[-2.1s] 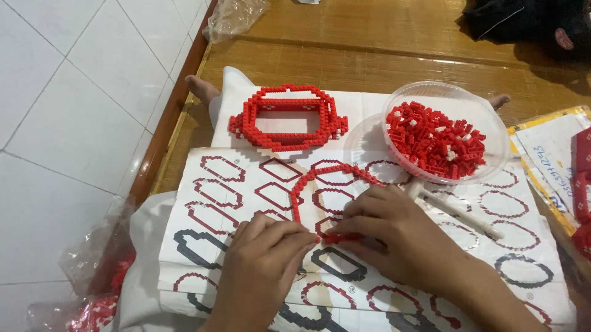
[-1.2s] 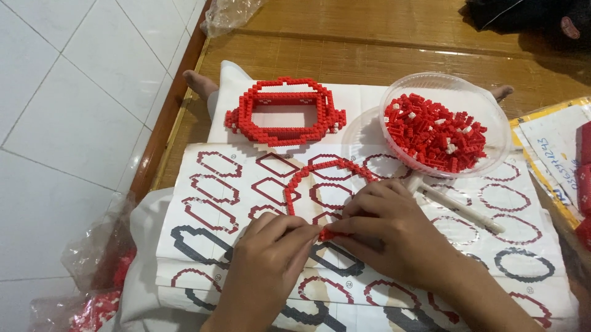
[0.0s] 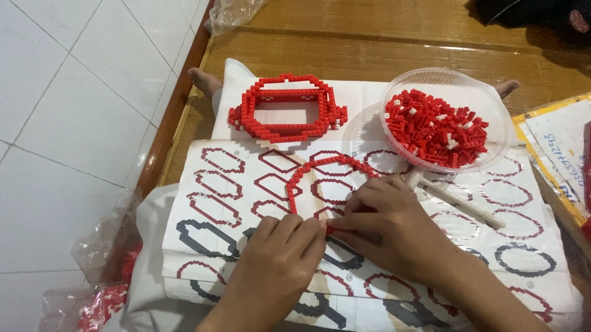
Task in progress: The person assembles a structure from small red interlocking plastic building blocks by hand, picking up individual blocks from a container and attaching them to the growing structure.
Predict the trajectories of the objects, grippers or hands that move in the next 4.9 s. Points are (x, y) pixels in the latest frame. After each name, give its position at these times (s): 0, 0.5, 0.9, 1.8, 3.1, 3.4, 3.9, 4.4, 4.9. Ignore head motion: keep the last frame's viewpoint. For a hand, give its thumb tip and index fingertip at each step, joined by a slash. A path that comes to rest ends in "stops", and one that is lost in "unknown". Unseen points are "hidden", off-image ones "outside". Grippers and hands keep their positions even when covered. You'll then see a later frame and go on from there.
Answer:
red building block ring: (335, 195) (340, 196) (355, 216) (357, 233) stops
left hand: (313, 253)/(320, 224) (306, 255)/(318, 221) (312, 252)/(318, 215) (326, 242)/(321, 209) stops
right hand: (339, 237)/(334, 229) (335, 237)/(335, 231) (339, 257)/(334, 235) (364, 218)/(356, 206) (439, 158)/(425, 134) (433, 153)/(423, 140) (437, 129)/(426, 116) (413, 143)/(402, 124) (424, 139)/(417, 113)

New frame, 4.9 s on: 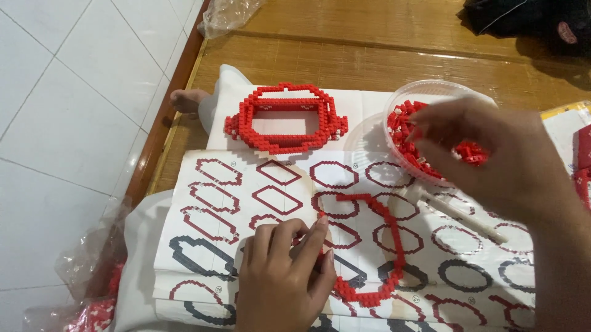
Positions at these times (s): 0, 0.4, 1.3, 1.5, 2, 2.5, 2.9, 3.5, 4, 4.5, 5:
small red block: (416, 134) (323, 216) (329, 216) (326, 218) (325, 217) (325, 217) (325, 217) (327, 217) (327, 216) (327, 217) hidden
right hand: (427, 152)/(421, 126) (352, 228)/(350, 216) (338, 227)/(329, 211) (342, 233)/(327, 215) (339, 232)/(326, 214) (340, 230)/(328, 212) (341, 228)/(328, 212) (340, 235)/(328, 211) (342, 235)/(330, 210) (340, 234)/(329, 212) (344, 232)/(329, 215)

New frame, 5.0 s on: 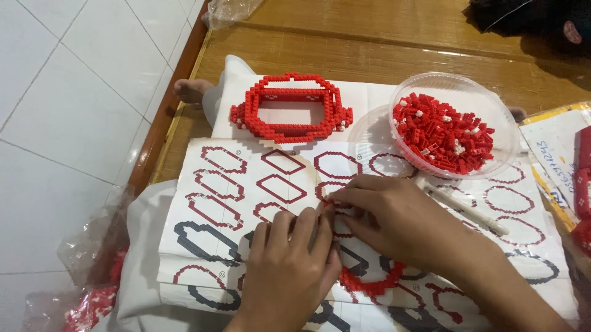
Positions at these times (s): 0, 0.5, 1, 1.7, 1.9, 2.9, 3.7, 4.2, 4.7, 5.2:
left hand: (332, 248)/(323, 215) (326, 237)/(321, 209) (329, 241)/(323, 209) (337, 252)/(327, 222) (336, 251)/(329, 215) (337, 255)/(327, 221) (337, 254)/(328, 221) (337, 254)/(328, 220) (336, 254)/(327, 222) (337, 256)/(325, 229)
right hand: (348, 222)/(333, 205) (433, 147)/(417, 128) (436, 135)/(422, 115) (348, 215)/(340, 192) (349, 215)/(340, 194) (346, 219)/(335, 202) (343, 214)/(336, 199) stops

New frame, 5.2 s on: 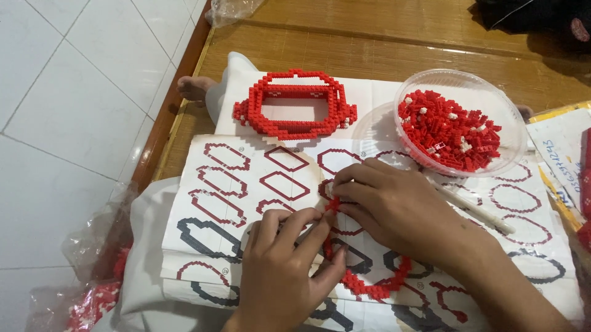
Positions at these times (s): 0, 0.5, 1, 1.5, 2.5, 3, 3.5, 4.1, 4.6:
small red block: hidden hidden hidden hidden hidden (449, 109) (343, 205) (360, 218) (360, 218)
left hand: (340, 253)/(328, 226) (339, 253)/(326, 228) (341, 246)/(332, 206) (340, 222)/(335, 197) (330, 235)/(328, 208) (331, 238)/(328, 209) (335, 238)/(332, 210) stops
right hand: (346, 208)/(339, 197) (344, 204)/(336, 200) (466, 162)/(456, 146) (438, 131)/(419, 121) (424, 109)/(421, 106) (458, 118)/(444, 99) (356, 218)/(351, 207) (376, 233)/(365, 217) (400, 225)/(397, 205)

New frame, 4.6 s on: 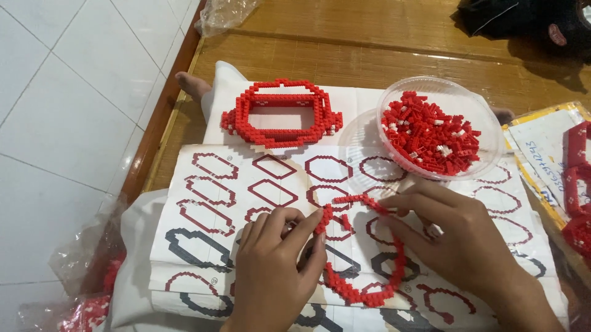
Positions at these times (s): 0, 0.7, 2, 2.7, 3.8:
red building block ring: (361, 249) (374, 265) stops
small red block: (346, 222) (346, 222) (360, 237) (350, 220) (349, 216)
left hand: (320, 242)/(322, 214) (332, 257)/(334, 231) (336, 255)/(336, 230) (339, 251)/(339, 225) (341, 247)/(340, 220)
right hand: (387, 228)/(383, 209) (398, 221)/(394, 210) (368, 251)/(362, 233) (359, 233)/(353, 214) (359, 233)/(351, 213)

